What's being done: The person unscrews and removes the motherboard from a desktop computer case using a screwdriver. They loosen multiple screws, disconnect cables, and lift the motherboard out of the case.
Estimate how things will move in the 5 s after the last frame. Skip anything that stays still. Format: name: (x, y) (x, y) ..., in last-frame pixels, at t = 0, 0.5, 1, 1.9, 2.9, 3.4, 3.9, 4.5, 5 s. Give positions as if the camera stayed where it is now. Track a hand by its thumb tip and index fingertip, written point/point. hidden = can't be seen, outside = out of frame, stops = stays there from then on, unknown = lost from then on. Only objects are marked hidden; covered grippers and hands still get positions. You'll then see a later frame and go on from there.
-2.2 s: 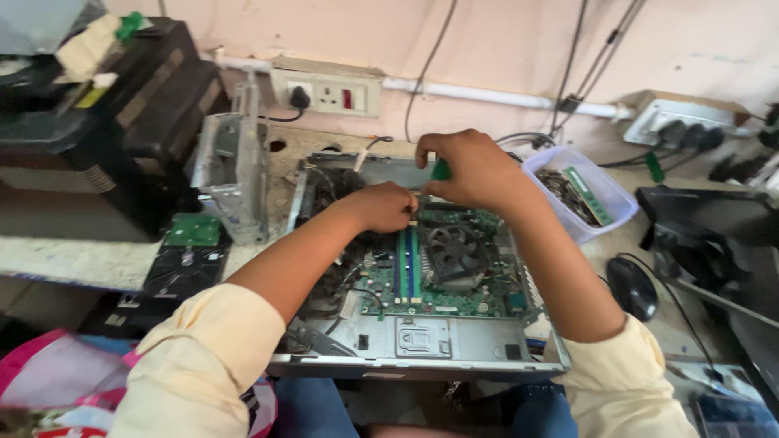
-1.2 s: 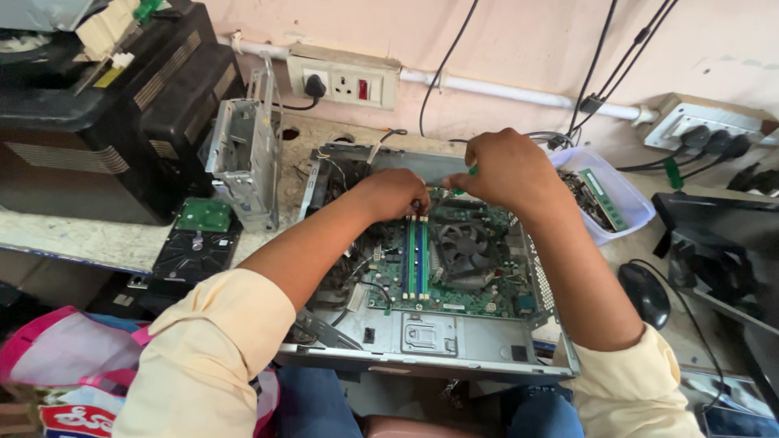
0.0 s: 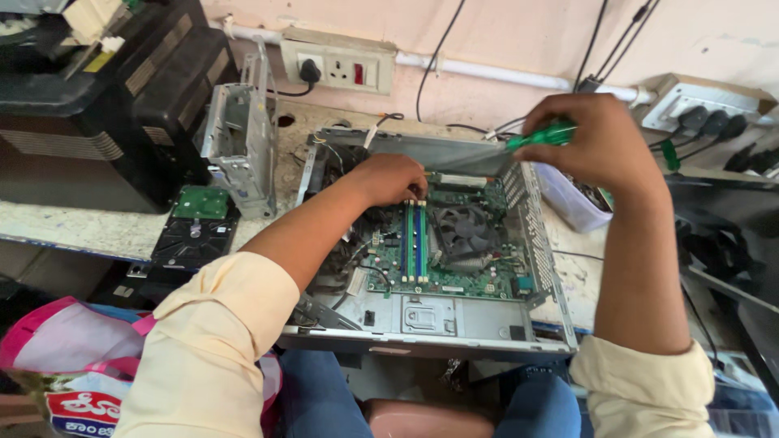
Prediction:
green-handled screwdriver: (521, 142) (481, 235) outside (655, 265) (624, 264) (622, 259) (621, 258) (506, 190) (454, 184)
bundle of black power cables: (335, 183) (335, 183) (335, 183) (335, 183) (335, 183) (335, 183) (335, 183) (344, 200) (348, 190)
left hand: (411, 202)/(417, 196) (404, 197)/(412, 192) (404, 184)/(411, 176) (565, 259)/(569, 259) (458, 278)/(447, 207) (454, 271)/(440, 215) (445, 272)/(442, 208) (388, 222)/(386, 208) (356, 234)/(354, 216)
right hand: (523, 159)/(534, 135) (511, 270)/(510, 262) outside (642, 276)/(635, 271) (604, 273)/(612, 270) (604, 271)/(611, 269) (602, 271)/(607, 272) (494, 274)/(490, 206) (460, 270)/(448, 198)

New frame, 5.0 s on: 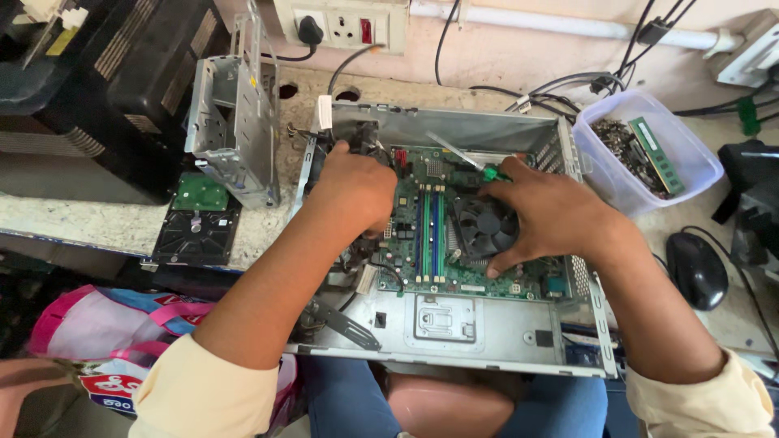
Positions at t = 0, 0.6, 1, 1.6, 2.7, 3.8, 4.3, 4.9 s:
green-handled screwdriver: (488, 173) (489, 171) (491, 172) (490, 177) (506, 172) (507, 162) (509, 168) (494, 165)
green motherboard with CPU fan: (472, 224) (468, 218) (471, 220) (475, 234) (478, 232) (472, 231) (476, 235) (460, 233)
bundle of black power cables: (359, 183) (356, 181) (353, 177) (354, 175) (353, 189) (330, 182) (333, 214) (333, 214)
left hand: (370, 230)/(368, 207) (364, 206)/(366, 195) (381, 190)/(372, 181) (385, 184)/(378, 162) (363, 182)/(362, 154) (351, 148)/(348, 135) (45, 227)/outside outside
right hand: (492, 280)/(480, 188) (488, 275)/(479, 188) (494, 279)/(480, 190) (492, 283)/(482, 196) (495, 283)/(496, 198) (495, 268)/(493, 186) (490, 270)/(491, 189) (482, 265)/(484, 185)

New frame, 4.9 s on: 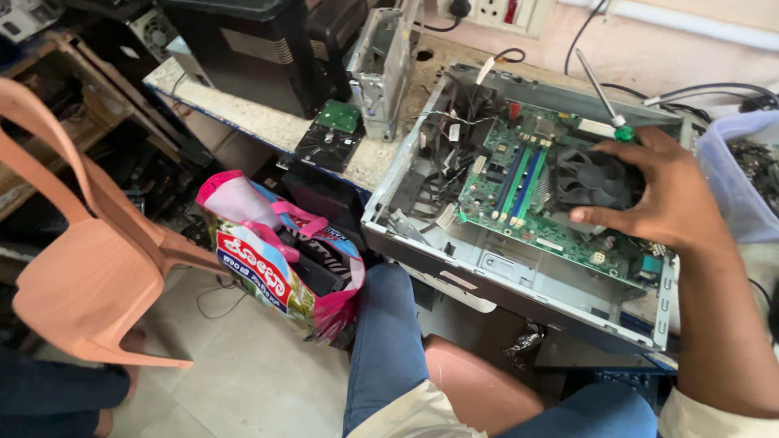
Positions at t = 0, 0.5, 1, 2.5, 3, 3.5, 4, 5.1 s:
green-handled screwdriver: (622, 131) (619, 134) (651, 129) outside outside (777, 217) (773, 218) outside
green motherboard with CPU fan: (566, 189) (568, 192) (599, 186) (620, 132) (639, 171) (632, 185) (633, 187) (707, 196)
bundle of black power cables: (453, 128) (453, 128) (453, 128) (453, 128) (453, 128) (453, 128) (479, 138) (472, 164)
left hand: (167, 227)/(134, 206) (227, 173)/(185, 127) (578, 238)/(595, 145) (579, 116)/(599, 99) (613, 202)/(619, 116) (544, 226)/(602, 136) (516, 167)/(500, 152) (650, 325)/(700, 183)
right hand: (579, 222)/(604, 152) (577, 227)/(598, 158) (599, 225)/(621, 154) (750, 250)/(753, 238) outside/(737, 216) (707, 249)/(697, 217) (707, 252)/(699, 218) outside

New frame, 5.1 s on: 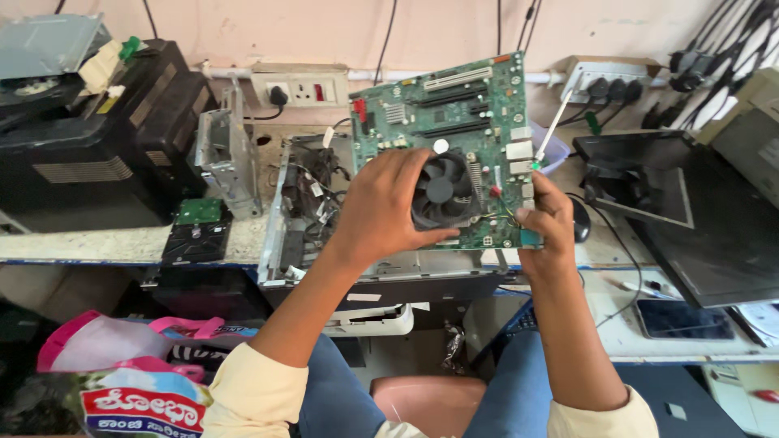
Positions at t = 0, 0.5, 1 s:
green-handled screwdriver: (536, 163) (609, 213) (455, 264)
green motherboard with CPU fan: (444, 156) (405, 138) (379, 139)
left hand: (457, 235)/(429, 147) (428, 225)/(403, 151) (404, 219)/(378, 145)
right hand: (532, 209)/(510, 169) (548, 222)/(551, 217) (399, 294)/(426, 257)

